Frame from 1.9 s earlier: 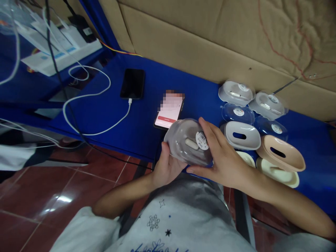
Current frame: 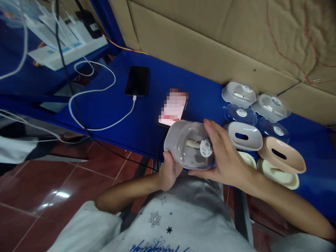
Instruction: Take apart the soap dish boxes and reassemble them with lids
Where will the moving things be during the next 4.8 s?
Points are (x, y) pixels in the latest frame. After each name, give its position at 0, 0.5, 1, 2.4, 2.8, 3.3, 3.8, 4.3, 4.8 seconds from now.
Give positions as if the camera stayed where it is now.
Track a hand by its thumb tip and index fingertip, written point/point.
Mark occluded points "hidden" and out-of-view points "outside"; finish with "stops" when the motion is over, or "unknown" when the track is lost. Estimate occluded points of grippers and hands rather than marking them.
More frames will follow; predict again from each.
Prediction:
gray soap dish with clear lid: (190, 145) (192, 143) (206, 137) (212, 84) (216, 83) stops
gray slotted soap tray: (245, 137) (245, 137) (245, 137) (241, 135) (240, 134) (246, 135) (223, 146) (221, 149) (222, 154)
cream soap dish base: (248, 160) (248, 160) (248, 160) (248, 160) (248, 160) (238, 158) hidden hidden hidden
clear lid with sticker: (240, 115) (240, 115) (240, 115) (240, 115) (240, 115) (240, 115) (240, 115) (240, 116) (241, 132)
left hand: (165, 148)/(198, 134) (169, 143)/(195, 130) (178, 112)/(197, 117) (203, 92)/(214, 80) (241, 180)/(246, 152) (212, 167)/(223, 140) (213, 164)/(222, 134) (207, 159)/(218, 139) (207, 166)/(215, 131)
right hand: (188, 175)/(206, 120) (193, 174)/(206, 116) (215, 156)/(216, 122) (236, 148)/(231, 135) (240, 145)/(227, 137) (243, 150)/(233, 139) (219, 164)/(209, 154) (238, 133)/(237, 117) (239, 149)/(240, 124)

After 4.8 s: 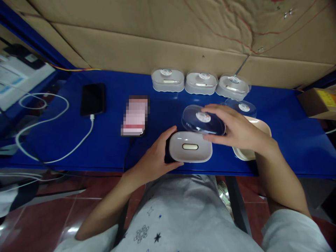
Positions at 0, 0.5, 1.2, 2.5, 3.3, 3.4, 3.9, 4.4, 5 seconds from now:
gray slotted soap tray: (190, 147) (189, 148) (188, 147) (176, 99) stops
clear lid with sticker: (203, 120) (189, 143) (188, 143) (176, 94) stops
peach slotted soap tray: (259, 127) (259, 127) (259, 127) hidden (202, 125) (202, 122) (205, 126) (207, 130) (201, 129)
cream soap dish base: (246, 153) (246, 153) (246, 153) (246, 153) (248, 144) (240, 142) (207, 141) (208, 143) hidden
left hand: (182, 163)/(176, 127) (185, 162)/(177, 125) (182, 157)/(181, 127) (184, 130)/(190, 106) (191, 140)/(189, 127) (191, 137)/(188, 124) (194, 142)/(194, 126) (193, 147)/(196, 129) (188, 143)/(191, 127)
right hand: (203, 138)/(198, 113) (194, 161)/(184, 134) (191, 160)/(180, 132) unknown

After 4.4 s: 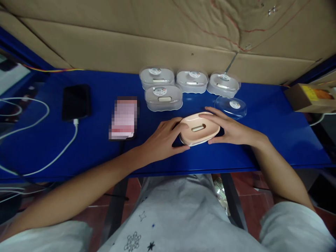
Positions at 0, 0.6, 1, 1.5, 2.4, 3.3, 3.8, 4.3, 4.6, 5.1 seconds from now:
peach slotted soap tray: (199, 129) (194, 128) (193, 130) (195, 133) (193, 135) (204, 109) (199, 101) stops
clear lid with sticker: (231, 107) (229, 107) (215, 116) (196, 130) (195, 132) (206, 105) (200, 96) stops
gray slotted soap tray: (223, 87) (223, 87) (223, 87) (223, 87) (223, 87) (223, 87) (223, 87) (235, 101) (230, 123) (197, 139)
clear lid with sticker: (224, 81) (224, 81) (224, 81) (224, 81) (224, 81) (224, 81) (224, 81) (236, 96) (231, 119) (203, 132)
left hand: (186, 147)/(189, 129) (182, 143)/(184, 127) (182, 145)/(184, 112) (186, 148)/(187, 114) (186, 148)/(193, 117) (177, 129)/(182, 109) (173, 122)/(176, 112) (172, 122)/(175, 114) (181, 139)/(188, 122) (184, 156)/(191, 118)
right hand: (208, 144)/(198, 117) (222, 116)/(222, 98) (211, 132)/(209, 106) (196, 148)/(190, 119) (195, 150)/(188, 121) (204, 122)/(207, 102) (212, 106)/(211, 88) (227, 104)/(237, 85) (228, 133)/(227, 112) (205, 150)/(198, 126)

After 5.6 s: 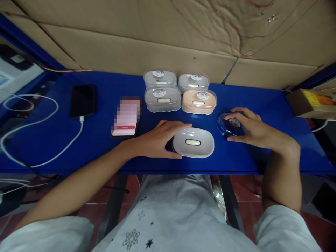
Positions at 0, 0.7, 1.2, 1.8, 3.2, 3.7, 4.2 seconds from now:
gray slotted soap tray: (193, 142) (202, 131) (201, 129) (213, 109) (182, 126) (184, 127) (184, 131)
clear lid with sticker: (232, 125) (237, 124) (237, 124) hidden (229, 125) (203, 128) (186, 130)
cream soap dish base: hidden (190, 145) (178, 154) (174, 125) (179, 139) hidden hidden
left hand: (182, 159)/(193, 126) (183, 159)/(190, 117) (172, 158)/(182, 139) (168, 111)/(178, 113) (174, 119)/(181, 117) (174, 114)/(185, 115) (177, 124)/(188, 117)
right hand: (226, 139)/(224, 121) (207, 146)/(201, 135) (205, 142)/(201, 133) (209, 132)/(212, 117) (228, 138)/(225, 116) (206, 145)/(205, 118) (194, 151)/(193, 123)

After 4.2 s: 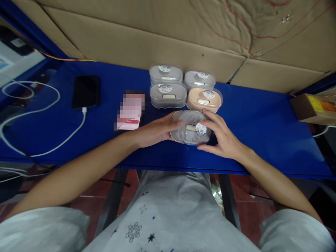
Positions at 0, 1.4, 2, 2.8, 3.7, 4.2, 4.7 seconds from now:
gray slotted soap tray: (190, 128) (190, 128) (190, 128) (191, 128) (214, 110) (238, 92) (230, 91)
clear lid with sticker: (192, 127) (195, 130) (195, 130) (195, 130) (216, 107) (239, 87) (232, 87)
left hand: (184, 121)/(194, 115) (182, 118)/(193, 111) (182, 114)/(196, 114) (189, 135)/(195, 115) (183, 129)/(191, 105) (166, 96)/(166, 93) (165, 95)/(166, 94)
right hand: (198, 150)/(199, 121) (199, 147)/(197, 134) (199, 149)/(197, 128) (198, 150)/(199, 125) (240, 110)/(225, 105) (256, 85)/(246, 96) (232, 100)/(240, 92)

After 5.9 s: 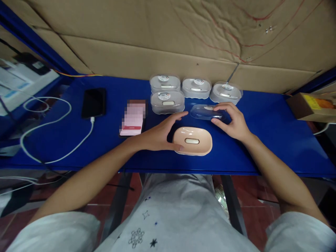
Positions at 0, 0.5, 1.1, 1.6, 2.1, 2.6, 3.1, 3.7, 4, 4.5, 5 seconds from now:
peach slotted soap tray: (192, 141) (191, 139) (200, 129) (203, 124) (214, 107) (198, 121) (188, 127) (183, 123) stops
cream soap dish base: hidden hidden (188, 141) (183, 142) (180, 121) (177, 130) hidden hidden hidden hidden hidden
clear lid with sticker: (207, 113) (209, 109) (212, 108) (212, 108) (212, 108) (212, 108) (212, 108) (210, 109) (200, 110) (189, 121) (186, 121)
left hand: (183, 153)/(189, 113) (185, 155)/(193, 121) (186, 155)/(188, 112) (178, 148)/(187, 131) (168, 113)/(179, 110) (174, 116)/(183, 116) (181, 120)/(191, 119) (173, 107)/(183, 112) (175, 109)/(186, 115) (176, 109)/(191, 115) (176, 112)/(188, 112)
right hand: (211, 121)/(213, 111) (211, 127)/(206, 121) (203, 144)/(201, 133) (205, 139)/(204, 128) (213, 125)/(216, 115) (202, 141)/(203, 125) (193, 146)/(188, 134) (210, 120)/(212, 105) (209, 122)/(206, 108) (196, 142)/(194, 117) (196, 141)/(194, 115)

